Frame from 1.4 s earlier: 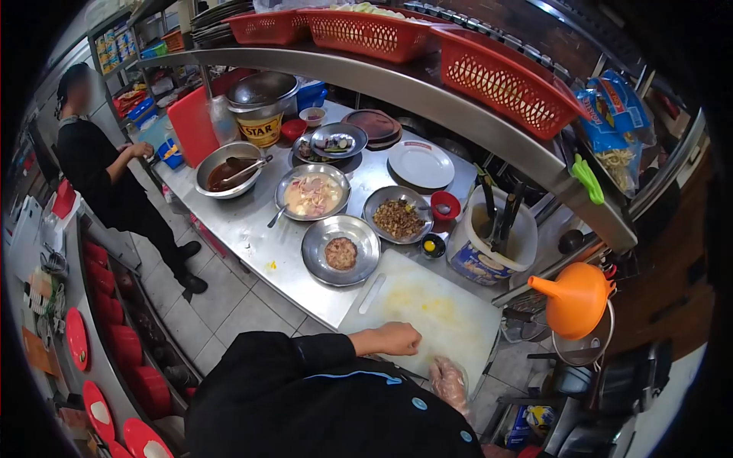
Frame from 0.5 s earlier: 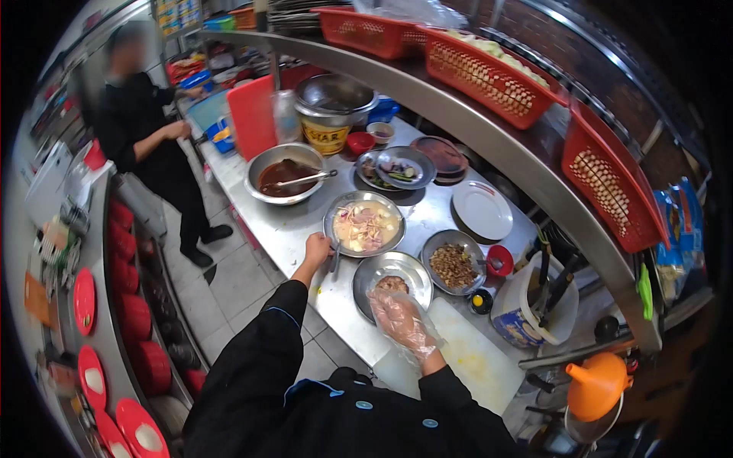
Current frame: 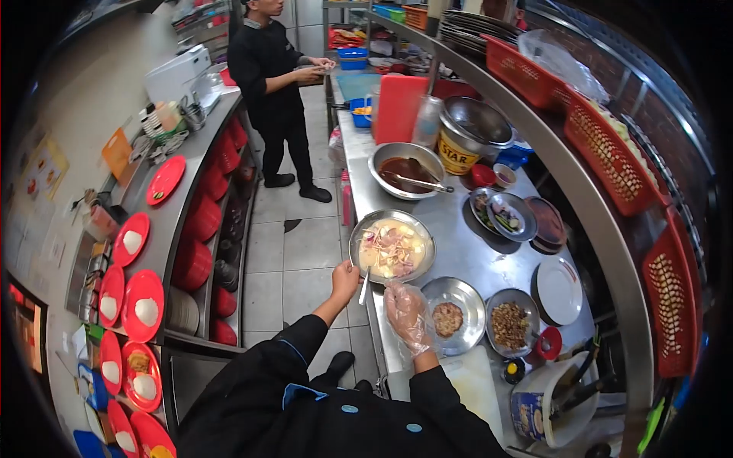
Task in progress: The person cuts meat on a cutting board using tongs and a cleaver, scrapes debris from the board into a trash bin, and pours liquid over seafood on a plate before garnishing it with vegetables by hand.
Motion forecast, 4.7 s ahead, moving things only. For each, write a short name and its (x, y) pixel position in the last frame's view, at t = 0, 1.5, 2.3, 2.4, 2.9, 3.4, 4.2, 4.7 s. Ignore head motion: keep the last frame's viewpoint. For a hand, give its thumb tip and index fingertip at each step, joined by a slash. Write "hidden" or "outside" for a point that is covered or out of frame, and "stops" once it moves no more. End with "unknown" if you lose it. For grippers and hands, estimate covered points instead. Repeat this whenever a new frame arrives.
shallow steel bowl: (392, 246) (167, 172) (147, 174) stops
metal spoon: (365, 284) (174, 186) (153, 163) (152, 162) (158, 168) (165, 162) (163, 162) (165, 168)
raw fish, onion and cucumber mixture: (391, 248) (169, 174) (150, 177) (150, 177) (149, 173) (153, 170) (155, 169) (160, 169)
left hand: (356, 266)/(358, 269) (164, 206)/(166, 203) (141, 202)/(143, 201) (140, 202)/(142, 201) (141, 201)/(142, 202) stops
right hand: (390, 293)/(389, 286) (183, 182)/(184, 181) (157, 152)/(160, 153) (157, 151)/(158, 153) (164, 158)/(164, 161) (168, 150)/(168, 152) (165, 148)/(165, 152) (165, 160)/(165, 163)

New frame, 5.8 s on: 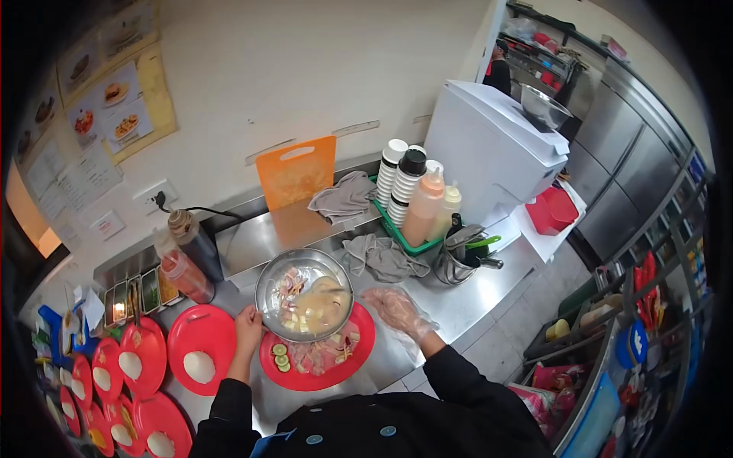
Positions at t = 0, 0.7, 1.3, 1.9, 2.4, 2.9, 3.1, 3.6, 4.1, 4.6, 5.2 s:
shallow steel bowl: (304, 295) (304, 298) (303, 301) (299, 295) (299, 293) (293, 289) (299, 291) (303, 295) (291, 288) (291, 289) (298, 293)
metal spoon: (344, 291) (340, 336) (319, 300) (335, 321) (337, 324) (334, 342) (312, 298) (328, 323) (341, 343) (334, 337) (327, 310)
raw fish, onion and cucumber mixture: (315, 332) (317, 341) (316, 347) stops
right hand: (366, 303)/(364, 298) (361, 329)/(356, 327) (335, 299)/(334, 300) (360, 313)/(355, 312) (354, 318)/(350, 318) (360, 336)/(356, 333) (332, 308)/(328, 304) (345, 320)/(342, 320) (358, 339)/(354, 336) (354, 337)/(349, 332) (354, 319)/(349, 319)

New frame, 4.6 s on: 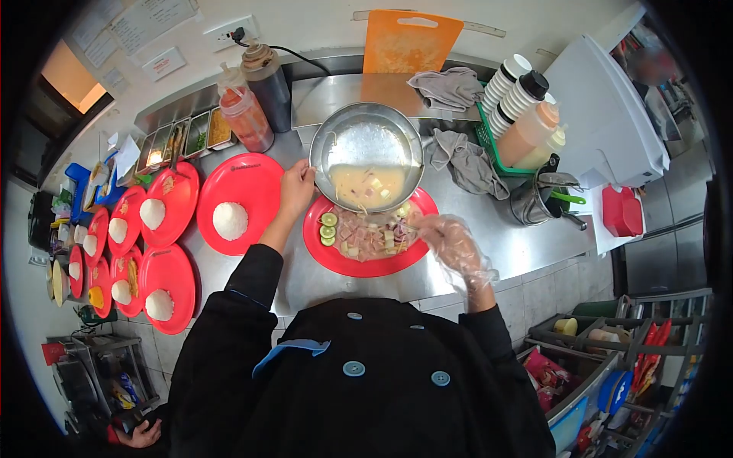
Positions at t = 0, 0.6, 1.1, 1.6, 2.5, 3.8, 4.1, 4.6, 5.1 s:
metal spoon: (401, 223) (403, 191) (402, 231) (401, 239) (406, 224) (437, 226) (425, 206) (403, 208) (391, 210)
right hand: (424, 230)/(419, 224) (429, 212)/(422, 210) (427, 238)/(421, 235) (426, 245)/(423, 241) (422, 240)/(421, 234) (454, 244)/(452, 239) (451, 232)/(446, 226) (431, 220)/(425, 216) (415, 213)/(410, 207)

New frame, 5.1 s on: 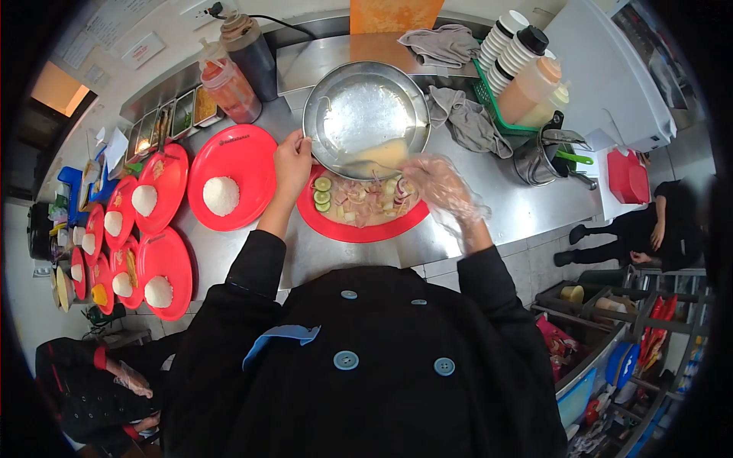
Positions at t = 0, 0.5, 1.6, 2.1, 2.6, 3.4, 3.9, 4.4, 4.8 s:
shallow steel bowl: (366, 121) (361, 122) (340, 106) (335, 110) (349, 120) (463, 215) (533, 387) (549, 426) (549, 432)
metal spoon: (387, 168) (407, 187) (386, 193) (416, 163) (417, 145) (513, 260) (530, 427) (544, 450) (547, 453)
left hand: (308, 138)/(311, 131) (304, 140)/(308, 134) (281, 126)/(287, 124) (276, 132)/(280, 127) (288, 140)/(296, 137) (379, 182)/(384, 183) (511, 334)/(508, 336) (543, 400)/(541, 400) (541, 410)/(544, 403)
right hand: (413, 170)/(408, 165) (431, 187)/(424, 183) (422, 200)/(420, 196) (436, 182)/(434, 179) (450, 171)/(444, 167) (493, 284)/(494, 278) (499, 419)/(500, 414) (525, 437)/(528, 433) (531, 441)/(533, 440)

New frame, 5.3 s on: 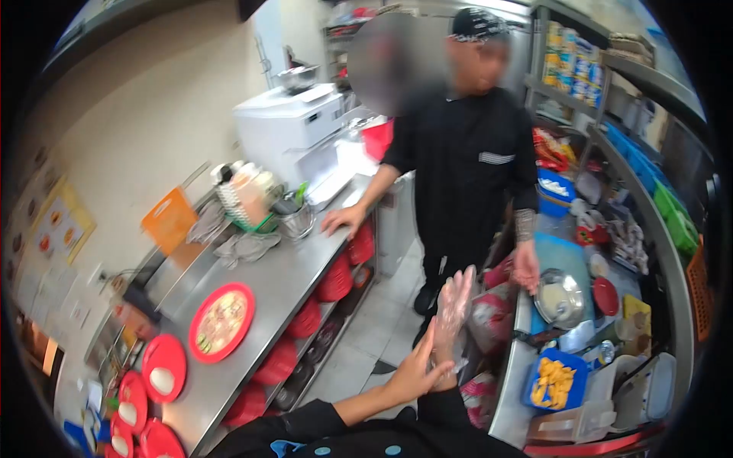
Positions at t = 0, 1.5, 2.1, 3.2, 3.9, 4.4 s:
red pepper strips: hidden hidden (111, 387) (164, 318) (202, 317) (193, 313)
left hand: (448, 363)/(433, 321) (105, 380)/(105, 381) (107, 386)/(103, 383) (169, 325)/(171, 327) (209, 325)/(211, 326) (202, 317)/(205, 318)
right hand: (446, 288)/(470, 269) (158, 343)/(165, 343) (163, 348)/(169, 348) (170, 324)/(170, 316) (208, 317)/(209, 319) (197, 320)/(195, 315)

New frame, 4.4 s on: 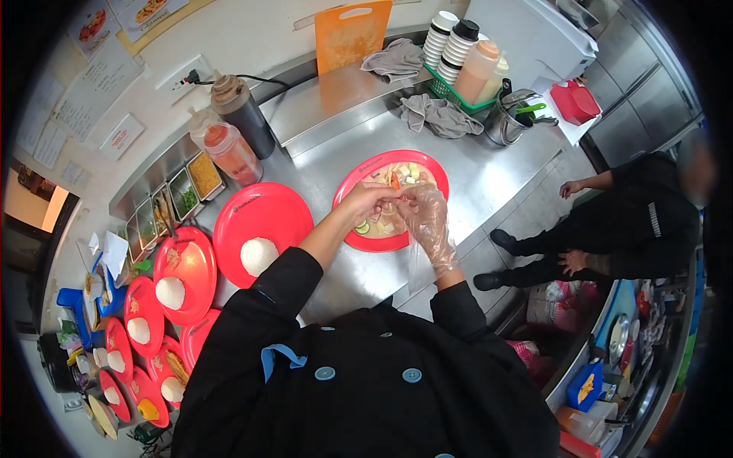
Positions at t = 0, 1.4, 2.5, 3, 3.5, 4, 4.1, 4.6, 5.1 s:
red pepper strips: (396, 185) (430, 206) (404, 192) stops
left hand: (399, 194)/(400, 195) (434, 202)/(436, 205) (377, 204)/(375, 201) (367, 186)/(365, 184) (394, 210)/(393, 206) (383, 189)/(379, 191) (377, 189)/(370, 190) (370, 194)/(369, 191) (388, 211)/(391, 208)
right hand: (403, 200)/(405, 192) (439, 212)/(444, 208) (425, 187)/(427, 187) (427, 177)/(429, 177) (432, 222)/(429, 216) (424, 238)/(419, 231) (424, 238)/(422, 234) (421, 246)/(419, 236) (483, 266)/(486, 259)

